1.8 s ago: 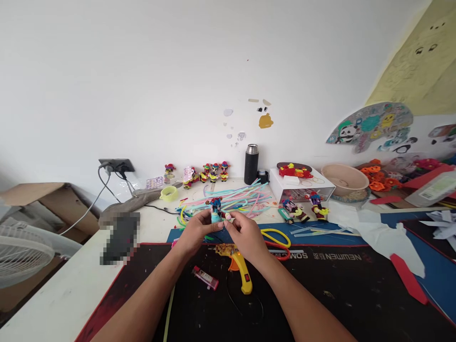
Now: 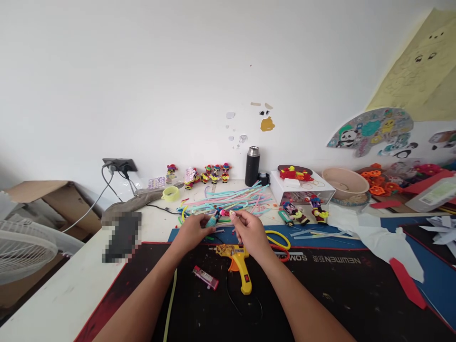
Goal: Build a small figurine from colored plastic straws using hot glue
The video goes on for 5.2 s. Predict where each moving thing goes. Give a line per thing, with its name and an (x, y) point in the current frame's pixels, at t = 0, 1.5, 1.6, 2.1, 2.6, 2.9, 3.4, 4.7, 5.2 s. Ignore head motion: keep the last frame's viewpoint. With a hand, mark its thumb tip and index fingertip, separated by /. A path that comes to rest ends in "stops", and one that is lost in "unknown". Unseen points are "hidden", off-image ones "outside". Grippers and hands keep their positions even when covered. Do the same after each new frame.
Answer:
small pink figurine part: (232, 215) (215, 214) (215, 214) (212, 211) (211, 213) (208, 213) (204, 211) (213, 222) (215, 225)
yellow hot glue gun: (239, 259) (239, 259) (239, 259) (239, 259) (239, 259) (239, 258) (246, 253) (248, 232) (250, 233)
left hand: (216, 227)/(212, 224) (216, 217)/(216, 214) (217, 218)/(217, 215) (212, 214)/(213, 212) (211, 216)/(212, 213) (210, 216)/(211, 213) (205, 214)/(209, 210) (213, 227)/(216, 221) (215, 229)/(219, 224)
right hand: (230, 212)/(228, 219) (222, 218)/(222, 225) (222, 219)/(221, 226) (229, 215)/(228, 221) (239, 251)/(247, 259) (237, 269)/(248, 269) (244, 251)/(251, 264) (232, 240)/(236, 240) (235, 238)/(249, 252)

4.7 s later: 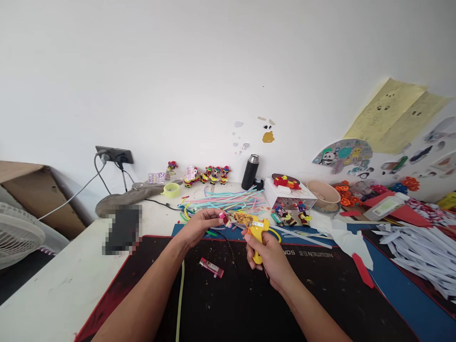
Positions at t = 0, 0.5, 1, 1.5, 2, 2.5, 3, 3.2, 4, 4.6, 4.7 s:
right hand: (244, 232)/(242, 234) (245, 231)/(254, 244) (245, 232)/(253, 244) (246, 232)/(252, 243) (248, 235)/(253, 244) (247, 235)/(253, 243) (248, 233)/(253, 242) (248, 233)/(254, 243) stops

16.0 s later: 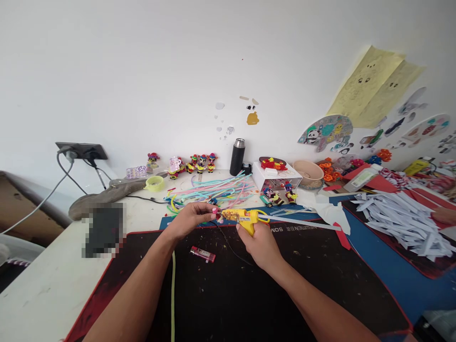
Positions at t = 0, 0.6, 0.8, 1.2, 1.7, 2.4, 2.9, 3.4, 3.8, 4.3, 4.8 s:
small pink figurine part: (217, 214) (216, 214) (216, 215) (216, 212) (203, 196) (208, 201) (216, 208) (218, 211) (221, 210) (234, 210) (229, 217)
yellow hot glue gun: (244, 219) (244, 219) (244, 219) (246, 217) (257, 231) (253, 237) (254, 241) stops
left hand: (219, 216)/(218, 214) (220, 217)/(219, 215) (220, 218)/(219, 216) (219, 214)/(217, 212) (205, 198)/(205, 197) (211, 204)/(211, 200) (217, 213)/(217, 208) (219, 215)/(220, 210) (213, 212)/(216, 198) (194, 204)/(194, 203) (206, 211)/(203, 212)
right hand: (236, 225)/(246, 237) (236, 224)/(244, 237) (236, 223)/(245, 236) (234, 222)/(245, 233) (252, 223)/(249, 237) (253, 232)/(264, 252) (230, 212)/(226, 217) (222, 213)/(220, 216) (223, 210)/(223, 215) (236, 210)/(236, 216) (232, 218)/(233, 225)

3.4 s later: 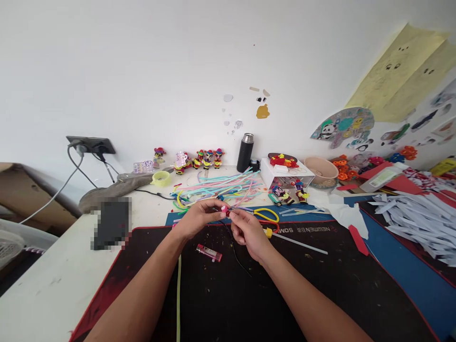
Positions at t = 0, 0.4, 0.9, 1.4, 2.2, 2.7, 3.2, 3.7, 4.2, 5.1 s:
teal and blue figurine with red headdress: (216, 203) (216, 203) (216, 203) (218, 200) (212, 178) (213, 177) (214, 172) (217, 174) stops
small pink figurine part: (225, 210) (228, 209) (242, 209) (237, 217) (226, 203) (220, 195) (216, 193) (217, 195) stops
left hand: (227, 214)/(227, 209) (221, 211)/(223, 196) (201, 201)/(201, 200) (212, 208)/(209, 210) (213, 196)/(211, 192) (216, 203)/(210, 199) (216, 203)/(210, 197) (217, 205)/(210, 199) (218, 205)/(211, 200) (220, 206)/(214, 201)
right hand: (230, 212)/(227, 215) (231, 209)/(231, 214) (244, 209)/(244, 215) (241, 217)/(241, 224) unknown

